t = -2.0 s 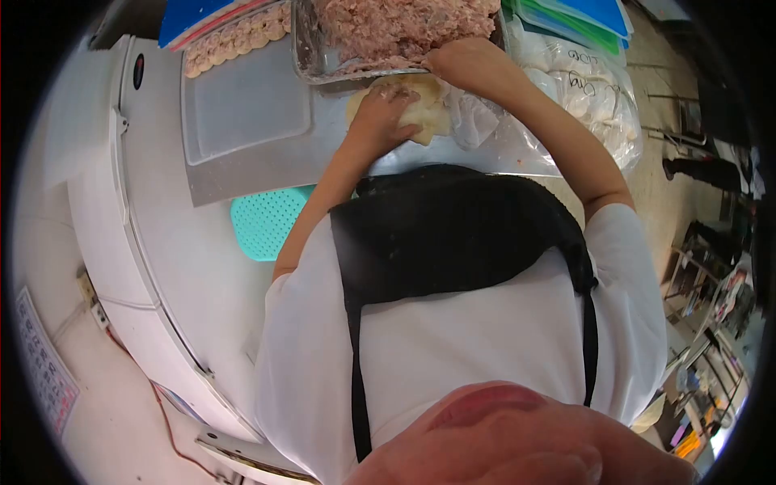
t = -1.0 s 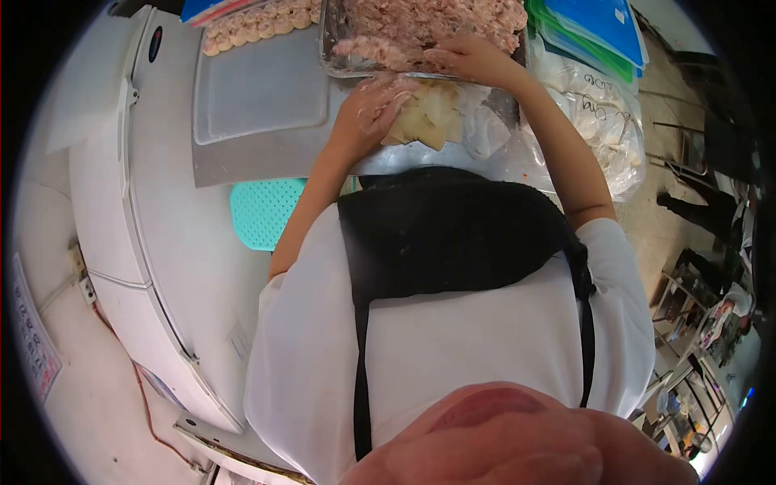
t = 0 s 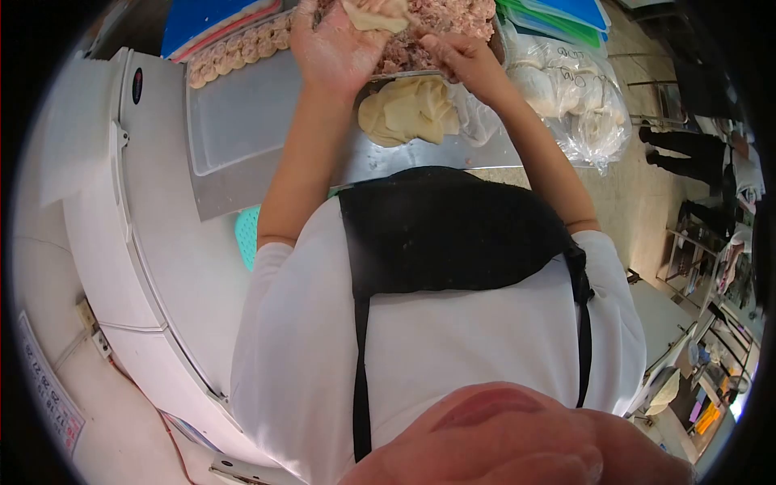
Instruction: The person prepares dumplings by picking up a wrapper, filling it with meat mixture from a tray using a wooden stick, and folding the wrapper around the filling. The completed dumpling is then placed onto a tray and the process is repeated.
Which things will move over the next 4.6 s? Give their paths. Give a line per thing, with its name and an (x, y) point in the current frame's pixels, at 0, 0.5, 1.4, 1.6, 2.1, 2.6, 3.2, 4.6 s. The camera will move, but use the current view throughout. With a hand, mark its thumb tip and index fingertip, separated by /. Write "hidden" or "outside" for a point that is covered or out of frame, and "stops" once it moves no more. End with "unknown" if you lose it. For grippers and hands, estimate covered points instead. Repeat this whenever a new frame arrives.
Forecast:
wooden filling stick: (418, 36) (423, 19) (461, 2) (464, 21) (456, 28) (479, 25) (419, 30) (490, 62)
round dumpling wrapper: (376, 12) (363, 23) (375, 14) (369, 19) (404, 24) (390, 20) (325, 42) (294, 38)
left hand: outside (307, 12)/outside (401, 21)/(392, 2) (391, 24)/(376, 5) (422, 37)/outside (417, 37)/(392, 12) (348, 57)/(334, 30) (295, 52)/(289, 26)
right hand: (430, 46)/(424, 54) (476, 43)/(466, 26) (506, 21)/(499, 7) (496, 30)/(489, 20) (495, 41)/(484, 35) (511, 38)/(504, 26) (470, 48)/(465, 35) (511, 68)/(526, 74)

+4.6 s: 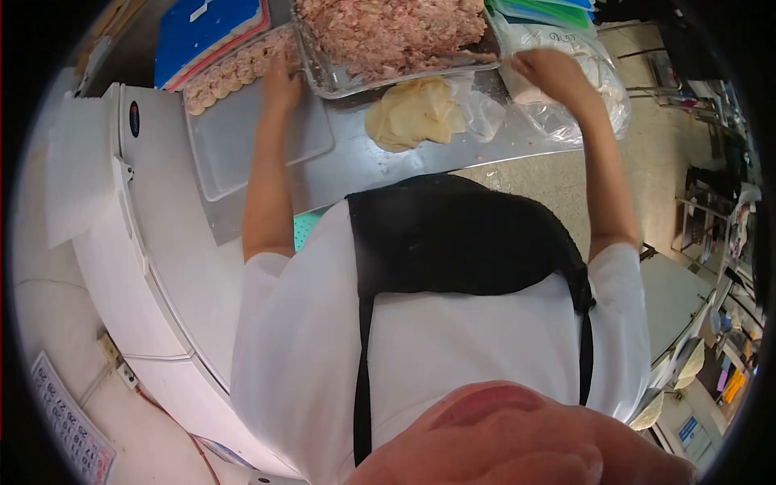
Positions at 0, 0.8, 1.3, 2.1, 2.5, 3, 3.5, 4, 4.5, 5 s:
wooden filling stick: (487, 57) (447, 40) (421, 52) (381, 74) (397, 27) (419, 24) (462, 2) (450, 9) (475, 21) (468, 23)
round dumpling wrapper: hidden hidden (416, 100) (292, 117) (313, 48) (363, 28) (388, 3) (374, 23) (407, 18) (359, 30)
left hand: (292, 68)/(282, 43) (444, 119)/(439, 102) (428, 100)/(422, 93) (279, 116)/(283, 104) (280, 45)/(285, 30) (295, 19)/outside outside (401, 32)/(372, 17) (430, 31)/outside (390, 45)/(374, 24)
right hand: (509, 60)/(524, 64) (456, 37)/(464, 36) (428, 62)/(431, 58) (395, 73)/(407, 70) (418, 32)/(408, 40) (457, 38)/(447, 26) (499, 16)/(488, 24) (490, 12)/(478, 2) (513, 34)/(499, 29) (500, 36)/(497, 28)

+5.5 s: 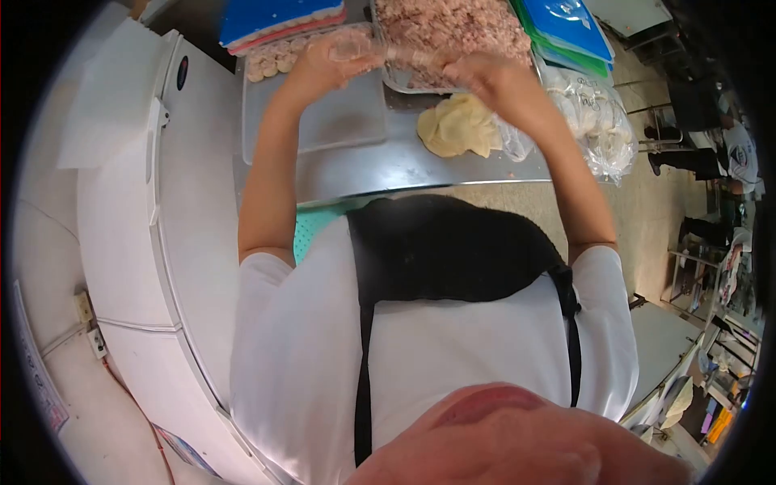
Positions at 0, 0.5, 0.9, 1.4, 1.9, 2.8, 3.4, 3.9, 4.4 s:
wooden filling stick: (422, 59) (491, 86) (523, 109) (500, 91) hidden hidden hidden hidden hidden
round dumpling wrapper: (347, 50) (269, 93) (291, 66) (350, 54) hidden hidden hidden (360, 51) (360, 51)
round dumpling wrapper: hidden hidden hidden hidden hidden (462, 117) (430, 104) (395, 89) (352, 108)
left hand: (377, 65)/(361, 46) (283, 100)/(279, 83) (304, 73)/(292, 46) (358, 66)/(347, 41) (455, 94)/(457, 87) (452, 101)/(447, 100) (419, 95)/(425, 86) (388, 82)/(393, 73) (340, 105)/(341, 97)
right hand: (456, 75)/(455, 67) (508, 115)/(502, 109) (532, 145)/(526, 139) (515, 107)/(511, 100) (525, 80)/(526, 81) (517, 52)/(518, 54) (496, 23)/(501, 27) (503, 14)/(509, 18) outside

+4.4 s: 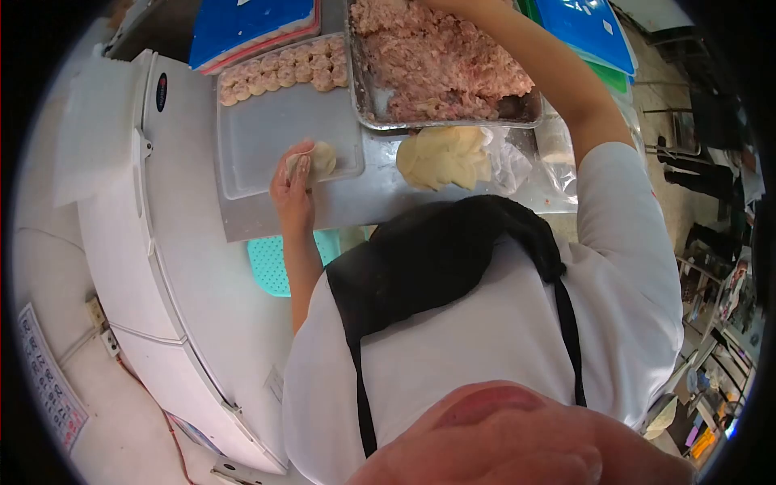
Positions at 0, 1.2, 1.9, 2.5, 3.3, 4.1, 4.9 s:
wooden filling stick: hidden hidden hidden hidden (477, 74) (493, 73) (492, 69)
round dumpling wrapper: (315, 160) (393, 153) (426, 157) (402, 174) (393, 94) (427, 62) (427, 65)
left hand: (301, 160)/(304, 147) (383, 147)/(382, 131) (423, 150)/(432, 142) (398, 162)/(409, 155) (354, 86)/(371, 63) (389, 34)/(414, 24) (453, 75)/(429, 56)
right hand: outside (509, 52)/(509, 50) (506, 87)/(509, 83) (446, 120)/(452, 119) (480, 85)/(476, 90) (534, 88)/(521, 77) (525, 87)/(513, 75)

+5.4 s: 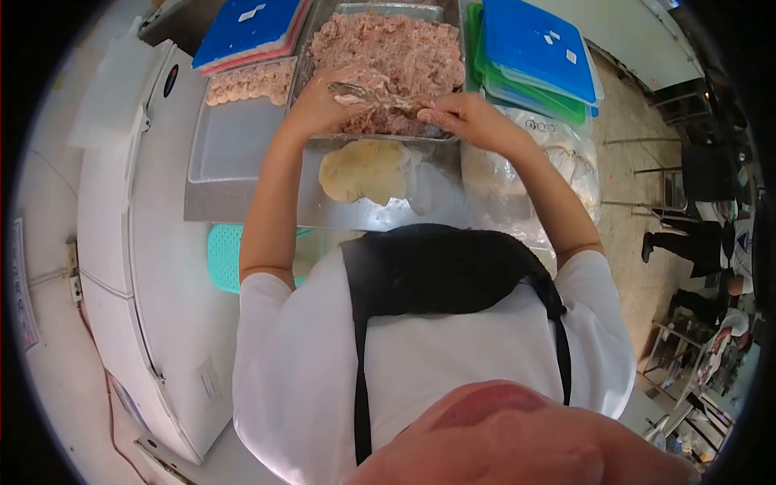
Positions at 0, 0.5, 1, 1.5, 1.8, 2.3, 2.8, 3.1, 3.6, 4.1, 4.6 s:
wooden filling stick: (394, 102) (434, 88) (304, 109) (291, 119) (356, 135) (380, 142) (393, 127) (400, 119) (410, 108) (359, 116) (393, 123)
round dumpling wrapper: (354, 90) (327, 90) (264, 104) (232, 129) (252, 120) (265, 97) hidden hidden hidden hidden hidden
left hand: (370, 104)/(362, 66) (338, 104)/(326, 69) (278, 118)/(278, 94) (238, 146)/(241, 122) (257, 132)/(252, 107) (270, 102)/(261, 78) (278, 123)/(276, 105) (356, 170)/(357, 159) (342, 164)/(339, 159) (327, 164)/(335, 151) (346, 188)/(351, 174)
right hand: (434, 112)/(434, 107) (458, 100)/(459, 95) (342, 123)/(345, 109) (294, 150)/(306, 135) (356, 181)/(367, 167) (378, 181)/(387, 171) (394, 115)/(409, 115) (397, 125)/(411, 126) (414, 114)/(424, 116) (364, 136)/(368, 120) (386, 171)/(387, 158)

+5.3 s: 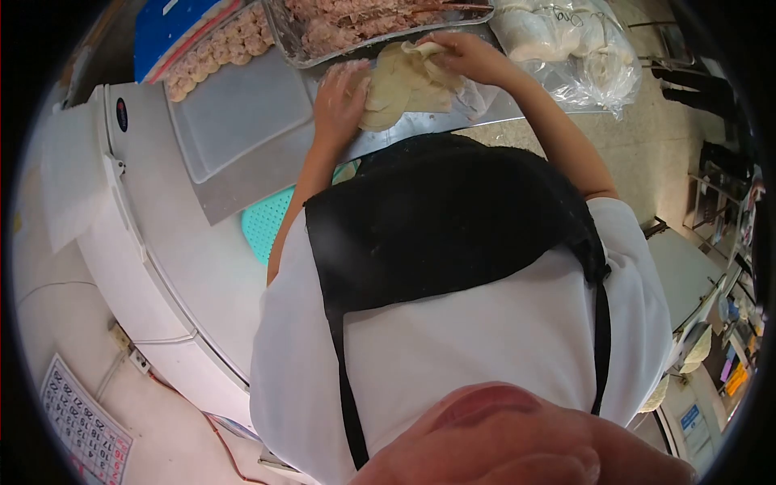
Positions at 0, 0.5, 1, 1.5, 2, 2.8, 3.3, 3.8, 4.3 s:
pile of yellow dumpling wrappers: (406, 82) (418, 91) (384, 90) (381, 99) (398, 93) (407, 96) (400, 88) (387, 95) (384, 94)
round dumpling wrapper: hidden hidden hidden hidden (392, 76) (387, 64) (385, 67) (314, 78) hidden
left hand: (372, 84)/(366, 62) (405, 78)/(412, 62) (365, 79)/(357, 60) (363, 103)/(355, 85) (368, 88)/(367, 75) (393, 82)/(384, 75) (380, 99)/(377, 86) (287, 76)/(297, 62) (351, 75)/(353, 67)
right hand: (434, 63)/(418, 46) (449, 91)/(433, 84) (444, 73)/(423, 50) (392, 105)/(391, 82) (423, 69)/(423, 63) (399, 51)/(389, 44) (409, 67)/(409, 54) (413, 78)/(409, 61) (423, 74)/(424, 68)

